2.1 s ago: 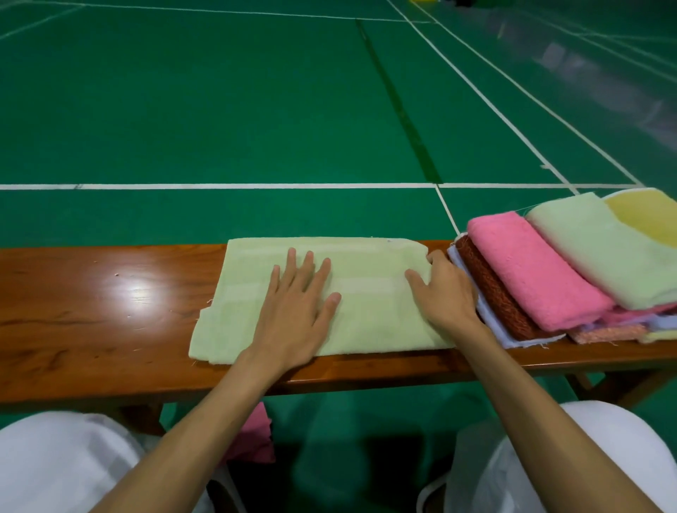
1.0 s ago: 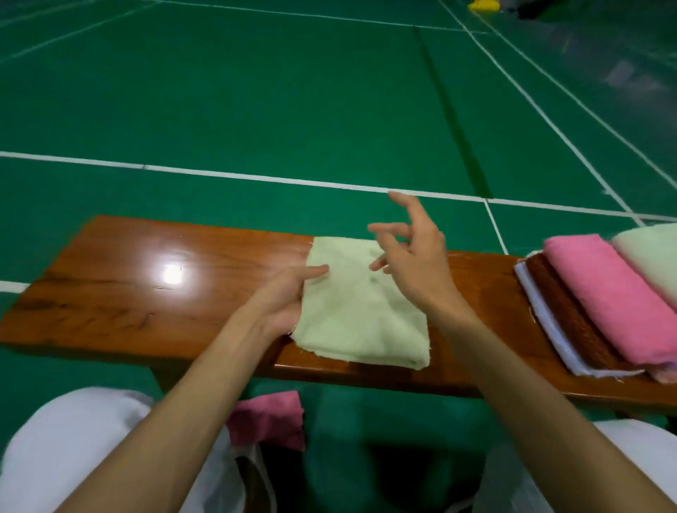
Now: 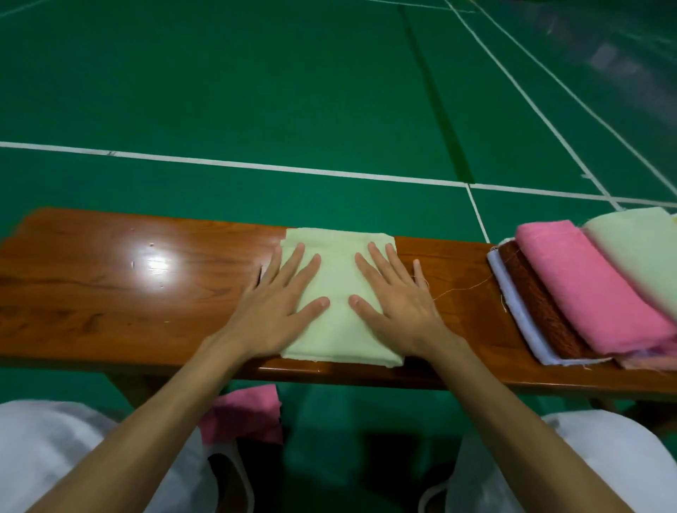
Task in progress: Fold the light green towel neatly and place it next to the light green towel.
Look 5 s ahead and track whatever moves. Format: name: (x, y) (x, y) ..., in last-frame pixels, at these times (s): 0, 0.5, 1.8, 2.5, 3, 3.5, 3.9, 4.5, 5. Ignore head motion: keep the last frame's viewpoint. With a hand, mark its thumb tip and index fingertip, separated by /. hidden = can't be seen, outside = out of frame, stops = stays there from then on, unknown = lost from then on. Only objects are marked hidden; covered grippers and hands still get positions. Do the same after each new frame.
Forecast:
light green towel: (338, 298) (350, 295) (366, 298) (381, 298) (371, 298) (375, 298) (375, 298) (442, 265) (582, 270)
left hand: (326, 296)/(316, 252) (333, 296)/(315, 248) (313, 280)/(319, 286) (372, 303)/(369, 256) (346, 297)/(346, 264) (326, 266)/(303, 249) (356, 288)/(323, 295) (425, 228)/(392, 219) (594, 213)/(541, 200)
right hand: (353, 293)/(359, 250) (375, 289)/(387, 243) (415, 285)/(415, 312) (398, 291)/(414, 249) (405, 307)/(408, 274) (434, 283)/(446, 261) (408, 275)/(441, 288) (490, 272)/(511, 263) outside/(661, 288)

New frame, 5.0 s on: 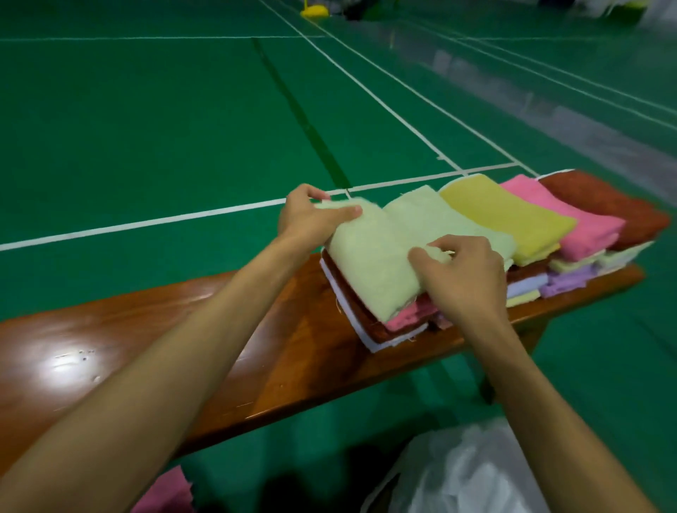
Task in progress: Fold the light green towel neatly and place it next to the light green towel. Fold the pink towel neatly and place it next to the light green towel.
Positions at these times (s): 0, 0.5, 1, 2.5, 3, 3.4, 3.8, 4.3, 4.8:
light green towel: (376, 257) (368, 257) (375, 247) hidden hidden (358, 261) stops
pink towel with tag: (166, 493) (166, 493) hidden hidden hidden (168, 511) outside (223, 321) (243, 375)
left hand: (365, 206)/(330, 205) (349, 207)/(330, 210) (363, 209)/(361, 199) unknown
right hand: (418, 242)/(421, 258) (407, 235)/(427, 229) (375, 277)/(387, 243) unknown

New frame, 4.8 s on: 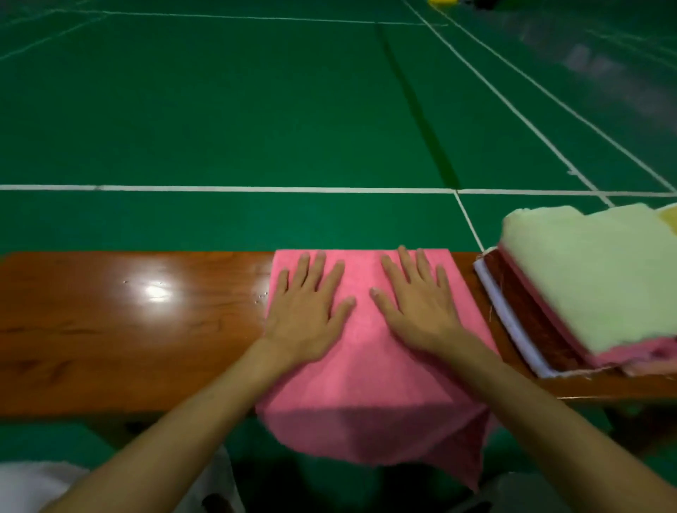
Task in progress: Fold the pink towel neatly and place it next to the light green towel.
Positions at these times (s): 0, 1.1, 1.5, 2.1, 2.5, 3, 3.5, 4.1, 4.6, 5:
pink towel with tag: (365, 354) (363, 347) (355, 344) (339, 347) (334, 346) (351, 329) (362, 138) (347, 329) (346, 335) (353, 336)
left hand: (352, 299)/(340, 261) (272, 299)/(265, 310) (266, 310)/(260, 272) (239, 309)/(239, 296) (229, 305)/(227, 296) (254, 240)/(245, 236) (179, 63)/(168, 28) (220, 414)/(224, 410) (343, 311)/(342, 274) (297, 317)/(288, 273)
right hand: (376, 290)/(385, 255) (468, 295)/(470, 307) (443, 303)/(452, 259) (441, 316)/(435, 288) (451, 295)/(452, 296) (482, 216)/(478, 212) (633, 21)/(601, 4) (470, 371)/(475, 376) (358, 323)/(360, 275) (408, 319)/(417, 278)

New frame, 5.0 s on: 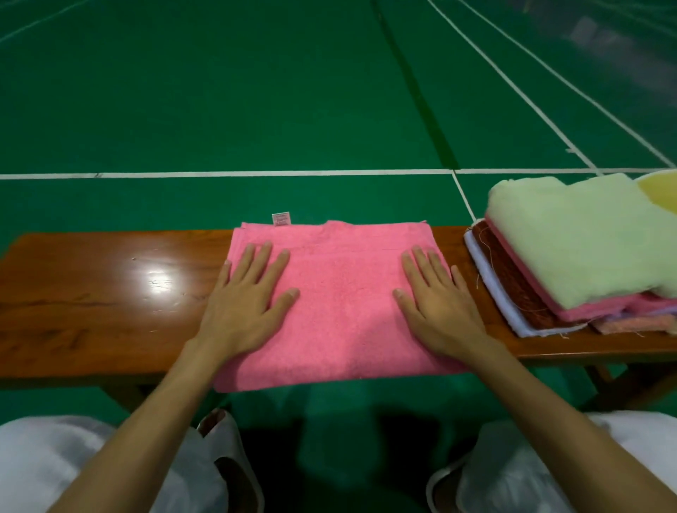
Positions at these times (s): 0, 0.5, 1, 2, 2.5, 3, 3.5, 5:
pink towel with tag: (347, 305) (342, 304) (338, 304) (336, 293) (347, 197) (337, 281) (341, 279) (392, 290)
left hand: (294, 287)/(285, 248) (273, 273)/(265, 251) (249, 282)/(247, 287) (219, 266)/(218, 266) (214, 202)/(197, 193) (262, 297)/(246, 282) (329, 274)/(318, 241) (348, 245)/(354, 237)
right hand: (398, 287)/(407, 250) (406, 274)/(419, 245) (426, 269)/(434, 278) (463, 248)/(457, 235) (481, 184)/(492, 176) (448, 293)/(447, 269) (347, 289)/(357, 243) (467, 226)/(476, 188)

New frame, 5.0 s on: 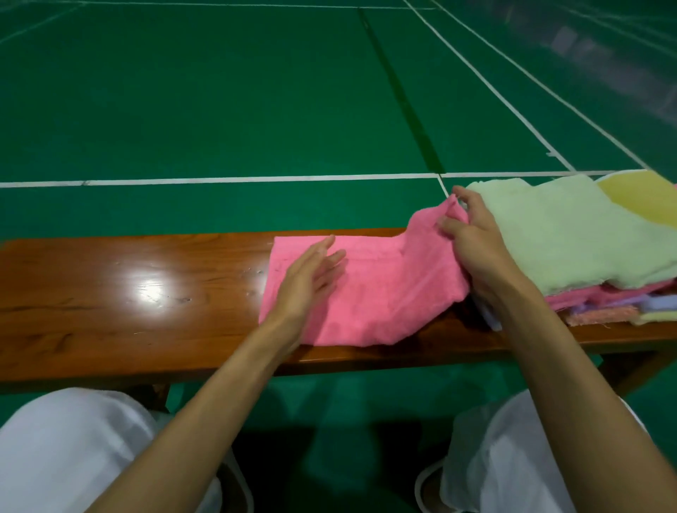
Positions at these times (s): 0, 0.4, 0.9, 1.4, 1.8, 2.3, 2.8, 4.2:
pink towel with tag: (370, 288) (318, 290) (306, 283) (300, 280) (302, 284) (296, 288) (303, 318) (310, 288)
left hand: (326, 245)/(334, 238) (297, 252)/(314, 252) (272, 260)/(267, 246) (298, 287)/(292, 251) (283, 293)/(269, 252) (297, 344)/(282, 283) (261, 353)/(266, 324) (264, 287)/(265, 267)
right hand: (440, 225)/(448, 189) (317, 236)/(322, 185) (344, 262)/(370, 257) (300, 292)/(300, 251) (330, 281)/(332, 245) (315, 353)/(320, 286) (354, 343)/(347, 330) (345, 291)/(342, 260)

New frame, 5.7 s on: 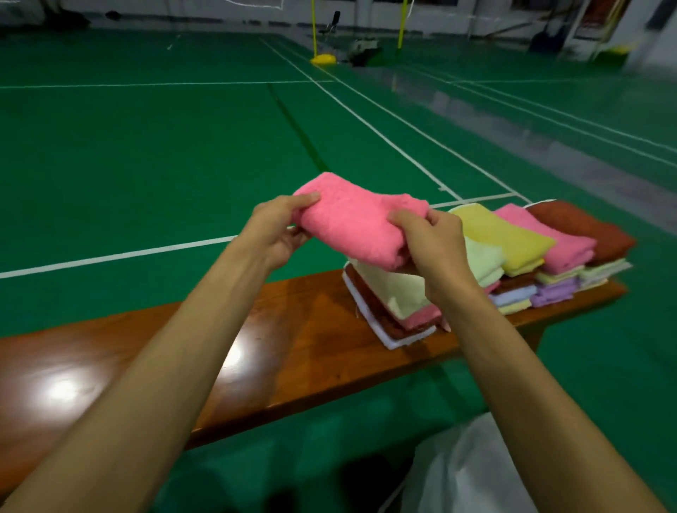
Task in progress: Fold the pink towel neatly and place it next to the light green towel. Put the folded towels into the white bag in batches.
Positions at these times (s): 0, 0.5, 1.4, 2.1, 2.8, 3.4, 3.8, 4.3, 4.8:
light green towel: (397, 290) (397, 290) (394, 296) (424, 350) outside outside outside outside outside
pink towel with tag: (357, 220) (394, 254) (403, 252) (431, 299) outside outside outside outside outside
folded pink towel: (421, 316) (421, 316) (425, 316) (456, 376) hidden hidden hidden hidden hidden
folded brown towel: (379, 312) (379, 312) (384, 319) (404, 367) hidden hidden outside outside outside
folded lavender towel: (370, 320) (370, 320) (380, 330) (393, 374) hidden hidden hidden hidden hidden
left hand: (320, 201)/(308, 199) (379, 233)/(360, 231) (367, 222)/(367, 243) (435, 285)/(405, 293) (609, 477)/outside outside outside outside/(512, 486) outside
right hand: (389, 217)/(389, 224) (433, 262)/(443, 291) (462, 281)/(437, 311) (471, 319)/(441, 329) outside outside outside outside outside

